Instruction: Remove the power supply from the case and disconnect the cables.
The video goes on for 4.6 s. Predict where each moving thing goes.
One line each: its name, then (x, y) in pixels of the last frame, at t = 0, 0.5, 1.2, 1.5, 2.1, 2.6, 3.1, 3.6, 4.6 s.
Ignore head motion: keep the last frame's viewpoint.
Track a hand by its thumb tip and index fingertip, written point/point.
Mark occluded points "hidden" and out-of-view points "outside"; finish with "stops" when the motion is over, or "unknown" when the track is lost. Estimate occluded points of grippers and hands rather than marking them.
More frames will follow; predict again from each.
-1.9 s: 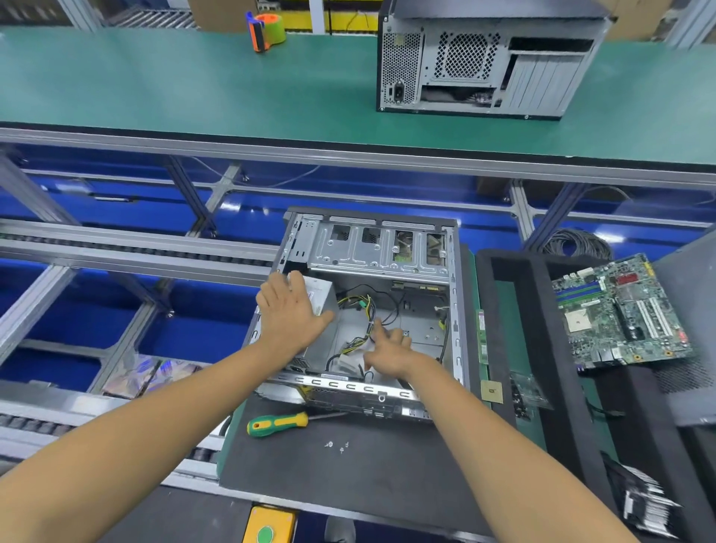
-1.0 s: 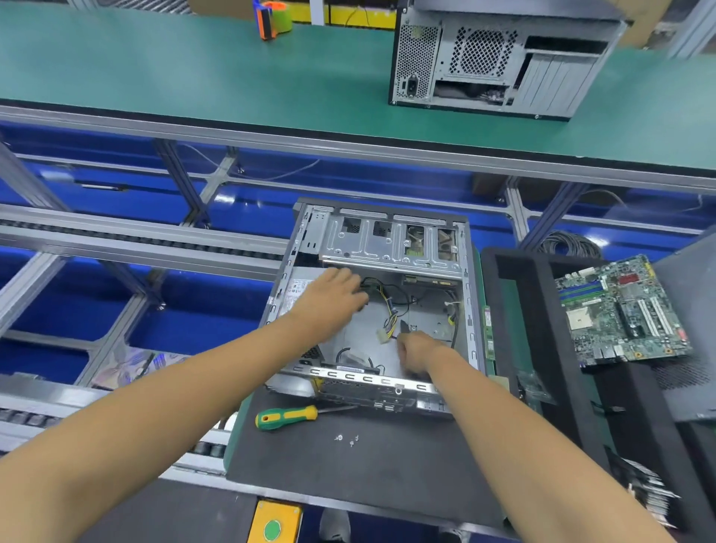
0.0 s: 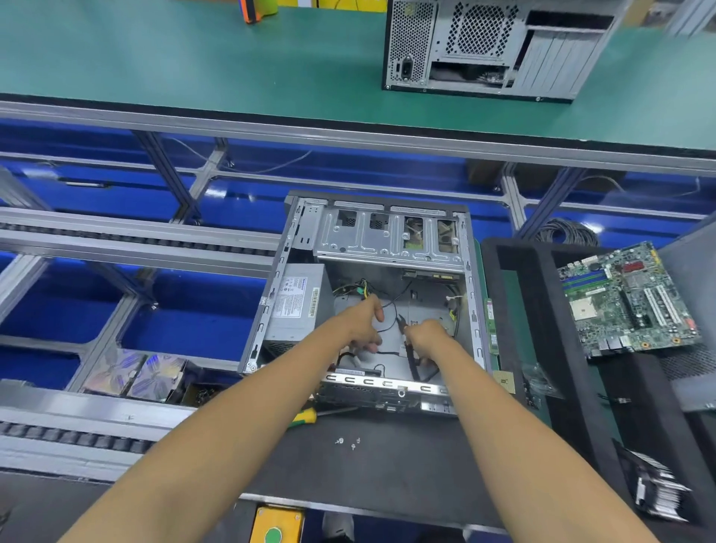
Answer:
black-handled cutting pliers: (408, 341) (410, 338) (400, 338) (400, 339) (397, 345) (395, 345) (398, 337) (403, 328) (411, 307)
left hand: (370, 333)/(379, 318) (369, 324)/(379, 309) (373, 309)/(364, 303) (379, 332)/(370, 317) (369, 320)/(372, 319) (369, 318)/(376, 317) (379, 302)/(370, 307) (366, 308)/(364, 305) (361, 310)/(363, 303)
right hand: (406, 331)/(414, 341) (412, 327)/(409, 334) (401, 328)/(396, 333) (403, 329)/(395, 329) (401, 339)/(388, 355) (401, 342)/(391, 348) (402, 339)/(395, 335) (407, 329)/(401, 328) (414, 306)/(404, 316)

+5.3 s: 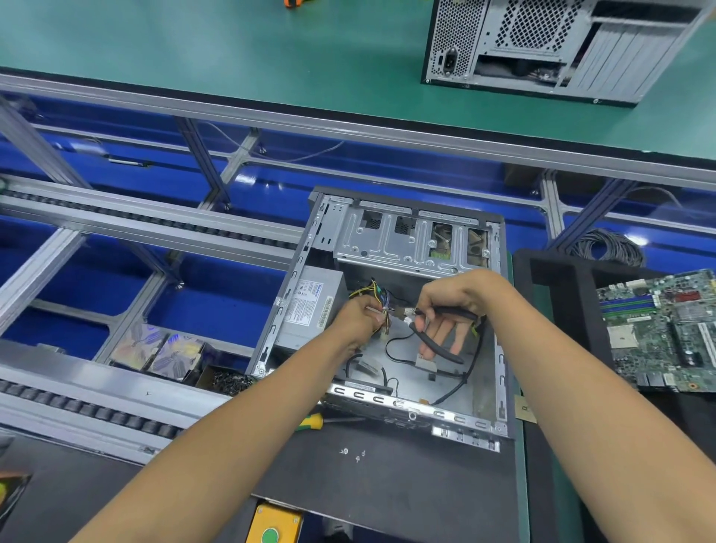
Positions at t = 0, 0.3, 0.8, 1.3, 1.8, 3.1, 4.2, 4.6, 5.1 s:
black-handled cutting pliers: (431, 322) (431, 321) (428, 328) (424, 332) (423, 336) (432, 331) stops
right hand: (436, 321)/(423, 333) (434, 317)/(423, 329) (420, 325)/(422, 342) (407, 321)/(415, 340) (409, 326)/(417, 342) (428, 326)/(413, 345) (441, 329)/(419, 349) (440, 327)/(420, 347) (427, 326)/(415, 348)

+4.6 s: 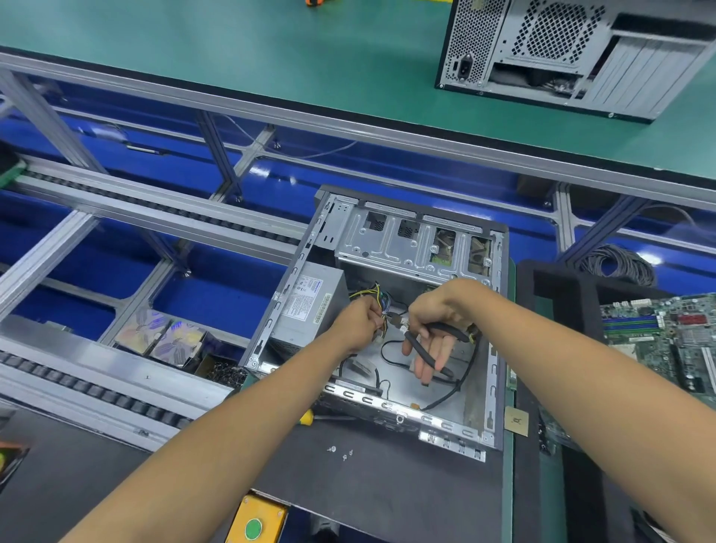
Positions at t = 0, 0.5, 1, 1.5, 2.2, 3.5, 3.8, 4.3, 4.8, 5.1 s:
grey power supply with cables: (311, 303) (311, 303) (311, 303) (311, 303) (311, 303) (336, 324) (350, 319) (312, 288) (337, 202) (431, 176)
black-handled cutting pliers: (421, 333) (422, 334) (413, 338) (431, 354) (428, 351) (419, 351) (418, 353) (416, 334) (490, 323) (550, 286)
left hand: (374, 318)/(377, 317) (373, 319)/(378, 317) (372, 320)/(377, 317) (380, 335)/(379, 319) (403, 326)/(389, 291) (293, 345)/(362, 313) (289, 318)/(379, 317) (268, 295)/(367, 239) (269, 137)/(323, 173) (330, 116)/(411, 162)
right hand: (435, 333)/(414, 352) (423, 331)/(409, 352) (401, 339)/(404, 346) (428, 353)/(434, 370) (427, 356)/(428, 361) (426, 363)/(433, 340) (417, 360)/(430, 344) (417, 353)/(415, 343) (493, 337)/(475, 331) (544, 303)/(527, 290)

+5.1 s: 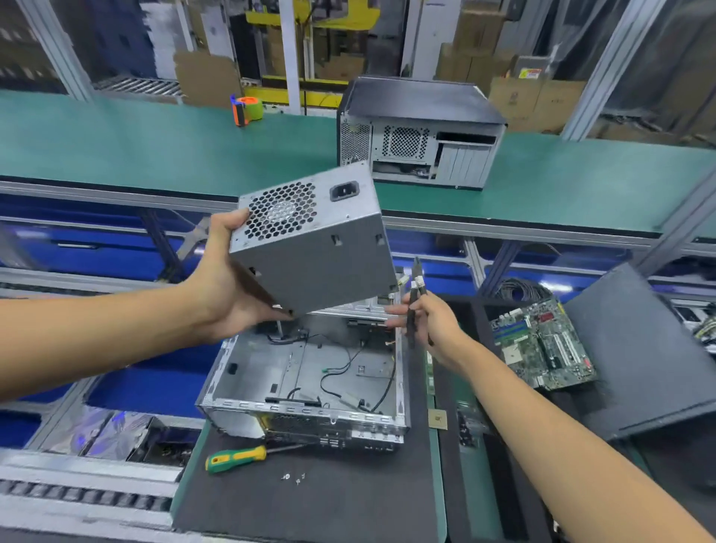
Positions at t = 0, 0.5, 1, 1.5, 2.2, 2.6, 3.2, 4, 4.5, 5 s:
grey power supply with cables: (313, 238) (461, 283) (493, 311) (488, 325) (476, 317) (467, 315) (470, 290) (467, 321) (470, 328) (466, 334)
black-handled cutting pliers: (416, 300) (521, 305) (540, 308) (529, 317) (519, 314) (524, 320) (507, 359) (523, 375) (514, 379) (507, 323)
left hand: (246, 214)/(297, 232) (425, 264)/(450, 289) (481, 296)/(474, 329) (492, 305)/(457, 339) (505, 316)/(448, 312) (487, 305)/(434, 304) (487, 267)/(441, 272) (491, 318)/(445, 306) (493, 330)/(449, 318) (488, 320)/(478, 330)
right hand: (415, 312)/(403, 305) (508, 304)/(509, 304) (524, 315)/(525, 315) (509, 332)/(515, 333) (502, 328)/(501, 323) (503, 332)/(508, 329) (494, 371)/(493, 360) (505, 380)/(509, 377) (503, 387)/(500, 378) (493, 332)/(482, 332)

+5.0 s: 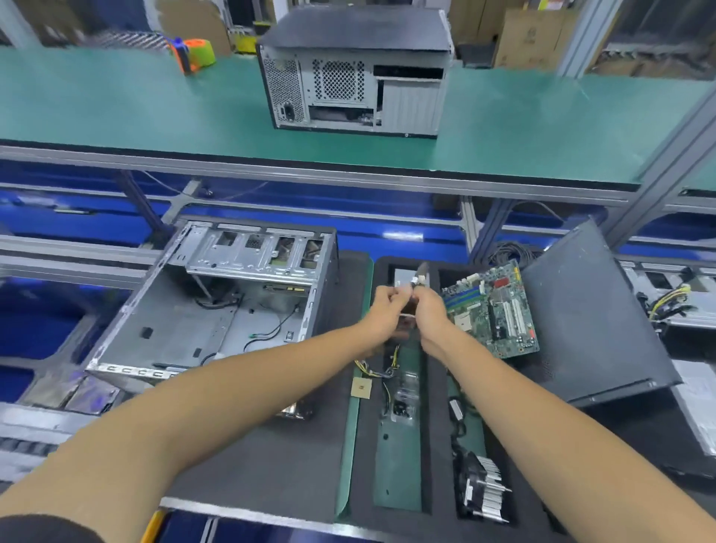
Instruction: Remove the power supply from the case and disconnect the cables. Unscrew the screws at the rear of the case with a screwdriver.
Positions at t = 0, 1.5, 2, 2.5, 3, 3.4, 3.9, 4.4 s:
black-handled cutting pliers: (418, 289) outside outside stops
green and yellow screwdriver: (166, 417) (166, 417) (166, 417) (171, 414) (145, 284) (206, 255) (160, 340) (147, 407)
left hand: (407, 285)/(401, 296) outside (48, 466)/(33, 452) (135, 429)/(144, 406) (118, 277)/(121, 265) (181, 251)/(170, 238) (148, 323)/(169, 323) (134, 404)/(131, 401)
right hand: (411, 298)/(399, 298) (135, 392)/(139, 366) (140, 395)/(145, 367) (138, 399)/(131, 364) (119, 328)/(107, 329) (205, 280)/(202, 280) (175, 337)/(160, 324) (204, 368)/(203, 376)

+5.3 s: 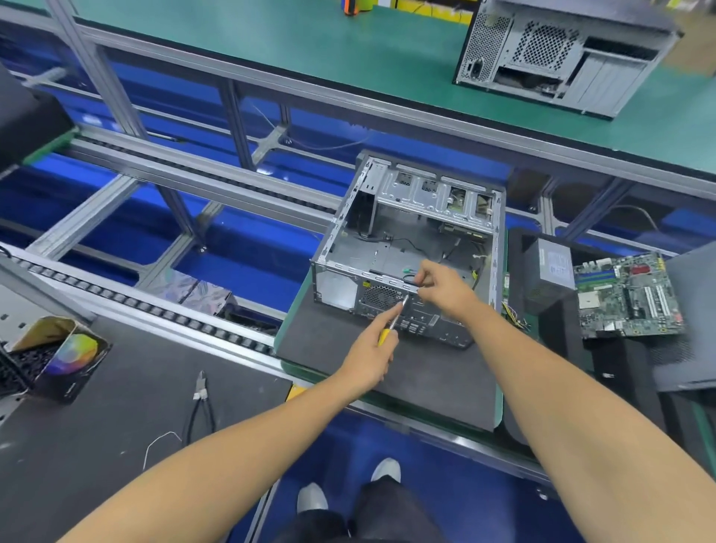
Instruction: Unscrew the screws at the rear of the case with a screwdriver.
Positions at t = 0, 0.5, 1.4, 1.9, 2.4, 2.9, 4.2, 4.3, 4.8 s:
green and yellow screwdriver: (386, 334) (389, 336) (396, 362) (395, 359) (393, 358) (397, 356) (398, 358) (396, 357) (392, 358)
left hand: (392, 327)/(402, 301) (394, 329)/(402, 304) (414, 327)/(397, 344) (400, 317)/(406, 341) (399, 323)/(403, 346) (415, 330)/(396, 342) (407, 322)/(404, 342) (416, 331)/(394, 343) (390, 323)/(412, 348)

